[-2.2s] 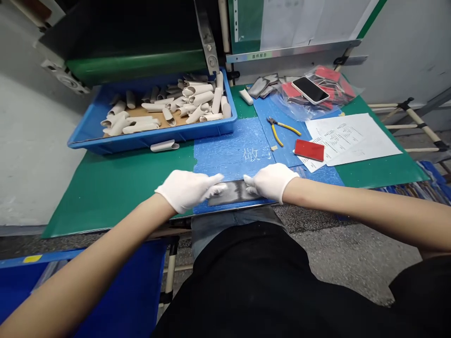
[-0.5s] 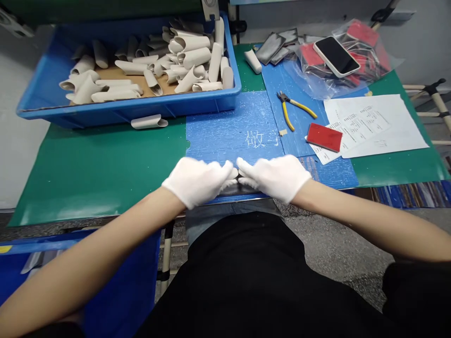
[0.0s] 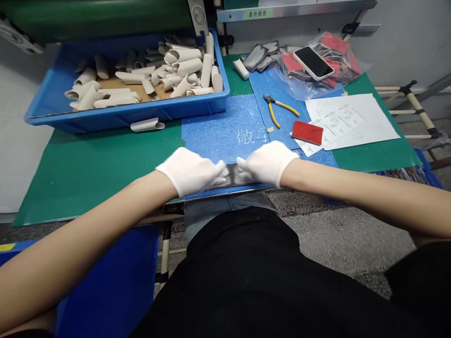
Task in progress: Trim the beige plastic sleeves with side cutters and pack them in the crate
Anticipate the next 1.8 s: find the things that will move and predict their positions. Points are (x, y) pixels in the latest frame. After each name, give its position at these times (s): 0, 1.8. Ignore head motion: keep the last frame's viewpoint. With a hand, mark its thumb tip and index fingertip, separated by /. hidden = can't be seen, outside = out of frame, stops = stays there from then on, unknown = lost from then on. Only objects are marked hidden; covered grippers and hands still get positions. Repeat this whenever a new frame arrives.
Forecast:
beige plastic sleeve: (243, 172) (260, 174)
right hand: (245, 175)/(249, 169) (249, 184)/(247, 165)

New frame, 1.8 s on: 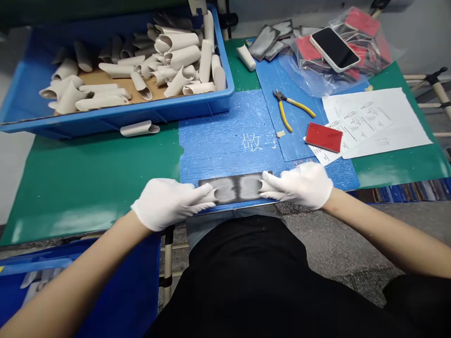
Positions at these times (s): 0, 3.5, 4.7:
beige plastic sleeve: (268, 186) hidden (259, 174)

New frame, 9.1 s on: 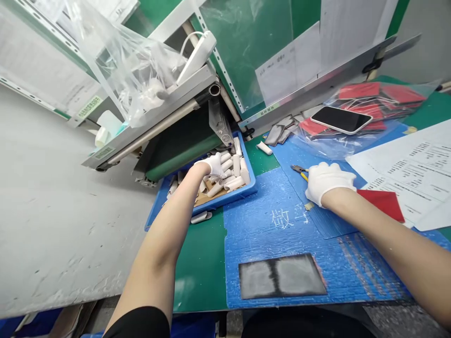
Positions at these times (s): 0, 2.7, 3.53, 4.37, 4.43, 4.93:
yellow-handled side cutters: (305, 174) (260, 224) (290, 182) stops
beige plastic sleeve: hidden hidden (260, 223) (259, 215) (262, 213) (259, 217)
right hand: (312, 184)/(313, 176) (274, 219)/(254, 206) (249, 233)/(247, 206) (258, 215)/(257, 208) (259, 213)/(258, 209) (252, 215)/(263, 223)

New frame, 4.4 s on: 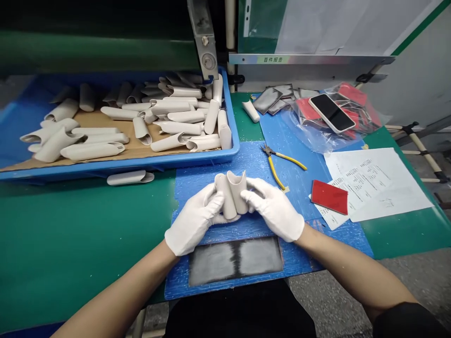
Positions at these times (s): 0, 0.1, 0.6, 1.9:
left hand: (228, 190)/(234, 181) (227, 190)/(234, 179) (233, 198)/(230, 177) (220, 187)/(228, 177)
right hand: (239, 192)/(234, 182) (240, 189)/(235, 183) (234, 192)/(240, 202) (242, 197)/(242, 194)

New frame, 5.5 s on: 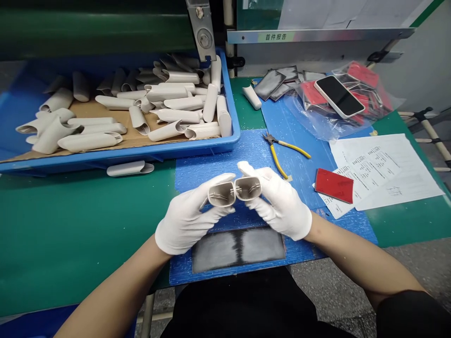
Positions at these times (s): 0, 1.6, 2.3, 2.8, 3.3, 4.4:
yellow-handled side cutters: (280, 148) (279, 142) (292, 126) (250, 177) (241, 188) (239, 195)
beige plastic sleeve: (221, 194) (226, 177) stops
beige plastic sleeve: (247, 188) (255, 173) stops
beige plastic sleeve: hidden hidden hidden (193, 173) (198, 182) (193, 179)
left hand: (233, 204)/(229, 173) (191, 120)/(182, 85) (186, 102)/(177, 77) (201, 177)/(194, 171) (207, 188)/(200, 186) (204, 187)/(194, 184)
right hand: (246, 200)/(236, 164) (290, 152)/(288, 149) (297, 139)/(291, 131) (261, 180)/(251, 155) (251, 187)/(237, 158) (249, 191)/(236, 166)

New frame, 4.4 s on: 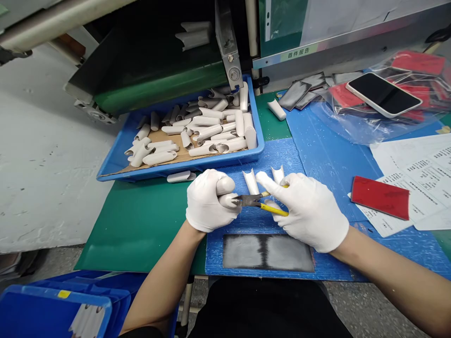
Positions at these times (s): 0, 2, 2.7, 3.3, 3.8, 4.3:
yellow-handled side cutters: (262, 201) (311, 151) stops
beige plastic sleeve: (225, 186) (255, 190) (253, 194) stops
beige plastic sleeve: (229, 200) (269, 186) (267, 191) (270, 196) (269, 190) (267, 192)
left hand: (233, 193)/(226, 189) (262, 194)/(249, 167) (251, 188)/(250, 169) (253, 190)/(256, 173) (257, 195)/(250, 168) (250, 186)/(253, 174)
right hand: (273, 198)/(260, 175) (267, 185)/(266, 175) (270, 189)/(269, 193) (263, 199)/(267, 198) (269, 199)/(271, 194) (267, 188)/(270, 193)

